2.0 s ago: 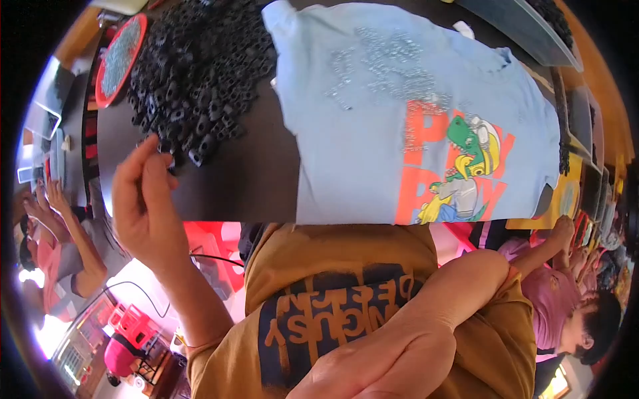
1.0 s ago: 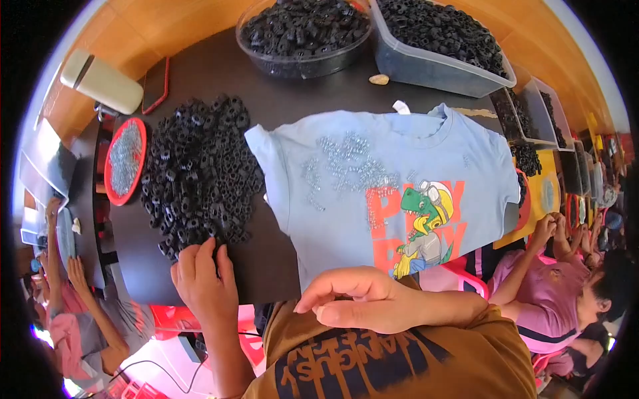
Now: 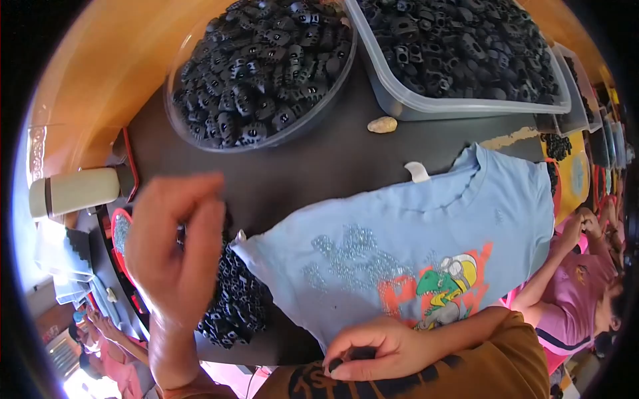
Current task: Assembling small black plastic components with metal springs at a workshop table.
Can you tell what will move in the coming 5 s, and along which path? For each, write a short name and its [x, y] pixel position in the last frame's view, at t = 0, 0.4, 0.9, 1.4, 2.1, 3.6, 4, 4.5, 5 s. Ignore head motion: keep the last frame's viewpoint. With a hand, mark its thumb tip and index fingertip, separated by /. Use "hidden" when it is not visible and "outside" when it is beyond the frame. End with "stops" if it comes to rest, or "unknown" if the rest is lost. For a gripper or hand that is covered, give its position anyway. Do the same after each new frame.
black plastic cord lock housing: [335, 365] [336, 366] [336, 366] [336, 364] [347, 375] [368, 385] [389, 372] [379, 348] [372, 346]
left hand: [210, 212]/[212, 184] [232, 129]/[226, 87] [222, 132]/[216, 99] [228, 120]/[231, 93] [225, 263]/[224, 235] [136, 254]/[130, 247] [131, 262]/[124, 256] [317, 310]/[322, 303] [331, 349]/[332, 348]
right hand: [340, 376]/[329, 368] [338, 375]/[330, 371] [339, 377]/[332, 372] [338, 375]/[331, 369] [353, 386]/[334, 376] [369, 389]/[354, 377] [386, 380]/[377, 372] [376, 358]/[367, 349] [371, 355]/[368, 347]

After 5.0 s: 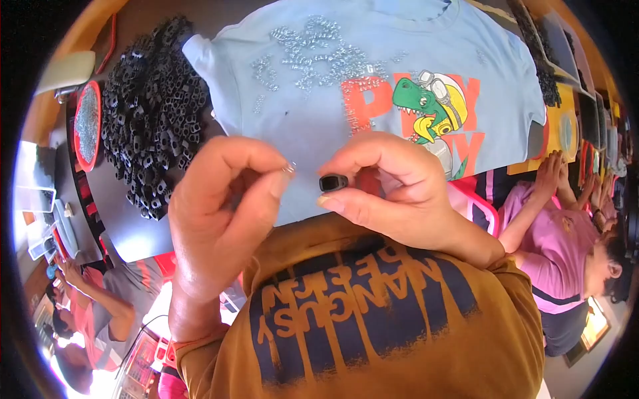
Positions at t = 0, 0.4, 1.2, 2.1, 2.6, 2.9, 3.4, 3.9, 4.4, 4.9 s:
black plastic cord lock housing: [333, 183] [316, 202] [307, 205] [299, 204] [298, 202] [285, 197] [280, 203] [279, 202] [282, 203] [290, 188]
small metal spring: [290, 169] [301, 208] [305, 206] [299, 204] [297, 202] [283, 197] [277, 203] hidden hidden hidden
black plastic plunger insert: hidden hidden hidden hidden [220, 175] [250, 189] [261, 197] [266, 199] [274, 204] hidden
left hand: [270, 176]/[271, 166] [277, 216]/[284, 207] [215, 204]/[199, 198] [204, 186]/[204, 164] [215, 187]/[211, 167] [244, 204]/[238, 177] [249, 205]/[257, 180] [253, 206]/[256, 195] [265, 215]/[264, 179] [280, 202]/[272, 173]
right hand: [332, 206]/[326, 177] [311, 219]/[308, 198] [304, 222]/[291, 201] [306, 222]/[286, 198] [306, 216]/[288, 199] [292, 210]/[283, 193] [283, 217]/[281, 201] [280, 217]/[280, 203] [286, 213]/[290, 200] [283, 203]/[282, 197]

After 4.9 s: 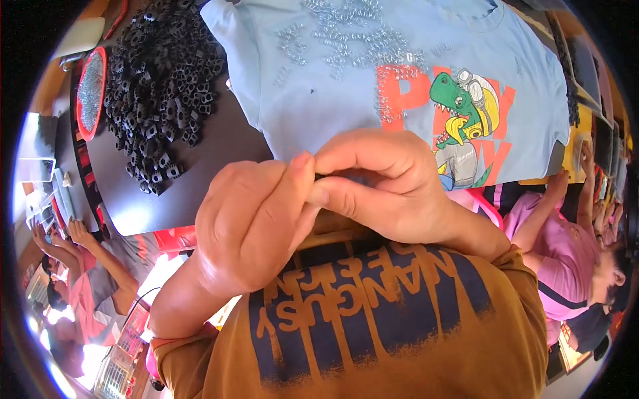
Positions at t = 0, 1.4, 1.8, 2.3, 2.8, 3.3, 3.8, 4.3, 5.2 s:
left hand: [303, 188]/[302, 159] [202, 126]/[193, 103] [115, 137]/[105, 127] [122, 130]/[118, 114] [109, 111]/[106, 100] [114, 100]/[115, 86] [132, 50]/[129, 37] [128, 53]/[129, 34] [156, 43]/[161, 22]
right hand: [311, 193]/[310, 185] [344, 180]/[322, 177] [353, 180]/[333, 173] [355, 181]/[339, 172] [357, 182]/[337, 175] [356, 181]/[336, 174] [355, 181]/[335, 175] [354, 181]/[334, 177] [353, 175]/[332, 168]

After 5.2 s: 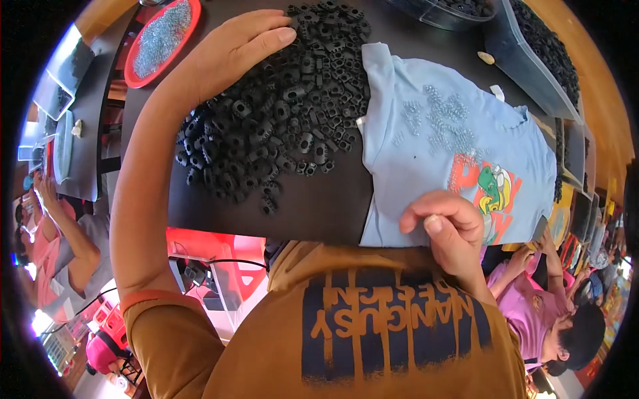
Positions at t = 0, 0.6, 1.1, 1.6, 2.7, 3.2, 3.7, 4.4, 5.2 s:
black plastic cord lock housing: hidden hidden hidden hidden hidden hidden [395, 223] [448, 212] [440, 192]
left hand: [284, 38]/[280, 19] [208, 185]/[208, 168] [342, 222]/[343, 218] [339, 222]/[340, 218] [269, 186]/[269, 174] [257, 137]/[249, 122] [371, 234]/[380, 211] [382, 159]/[385, 148] [399, 194]/[405, 184]
right hand: [429, 222]/[416, 214] [426, 217]/[412, 206] [419, 217]/[406, 206] [417, 222]/[403, 214] [410, 230]/[399, 224] [410, 231]/[395, 224] [400, 239]/[402, 207] [438, 229]/[449, 204] [458, 192]/[431, 174]

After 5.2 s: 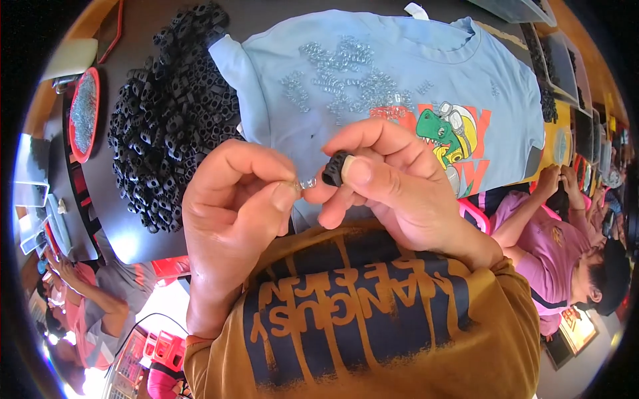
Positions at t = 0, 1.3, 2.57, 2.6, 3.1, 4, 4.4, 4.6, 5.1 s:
black plastic cord lock housing: [336, 169] [340, 196] [317, 208] [316, 209] [312, 203] [313, 206] [315, 207] [314, 213] [316, 205]
small metal spring: [307, 184] [329, 209] [314, 211] [313, 210] [307, 205] hidden hidden hidden hidden
black plastic plunger insert: hidden hidden [235, 166] [235, 165] [283, 226] [300, 205] [297, 207] [299, 212] [306, 205]
left hand: [283, 189]/[279, 178] [313, 215]/[319, 198] [235, 186]/[229, 167] [233, 184]/[227, 165] [272, 235]/[274, 217] [284, 214]/[289, 193] [285, 217]/[295, 203] [284, 222]/[289, 208] [293, 216]/[297, 191]
right hand: [357, 163]/[324, 147] [352, 211]/[328, 183] [326, 221]/[309, 206] [326, 220]/[309, 206] [325, 216]/[307, 199] [317, 218]/[311, 207] [321, 221]/[309, 205] [320, 222]/[313, 211] [318, 216]/[313, 206]

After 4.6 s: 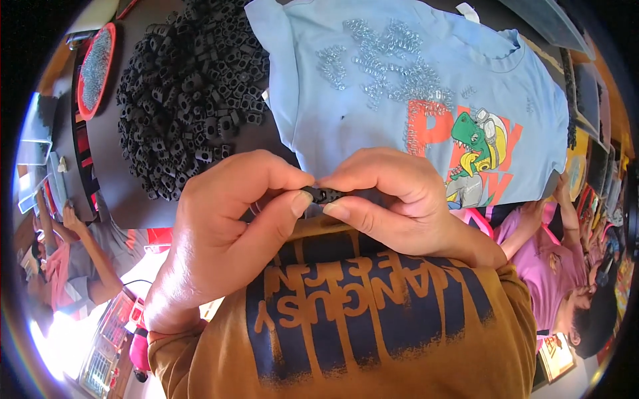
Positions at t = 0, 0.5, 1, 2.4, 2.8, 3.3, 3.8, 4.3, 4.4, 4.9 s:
black plastic cord lock housing: hidden hidden hidden hidden hidden hidden [309, 191] [363, 193] [367, 187] [369, 185]
left hand: [295, 202]/[303, 187] [305, 197]/[315, 170] [308, 188]/[301, 159] [159, 13]/outside [189, 52]/[186, 42] [188, 52]/[188, 35] [306, 212]/[287, 163] [323, 113]/[319, 95] [329, 104]/[325, 87] [314, 100]/[320, 79]
right hand: [334, 208]/[329, 194] [332, 201]/[329, 188] [334, 186]/[315, 181] [333, 167]/[306, 165] [337, 166]/[312, 164] [335, 164]/[308, 161] [326, 199]/[299, 171] [361, 207]/[345, 173] [358, 207]/[349, 169] [349, 206]/[358, 174]

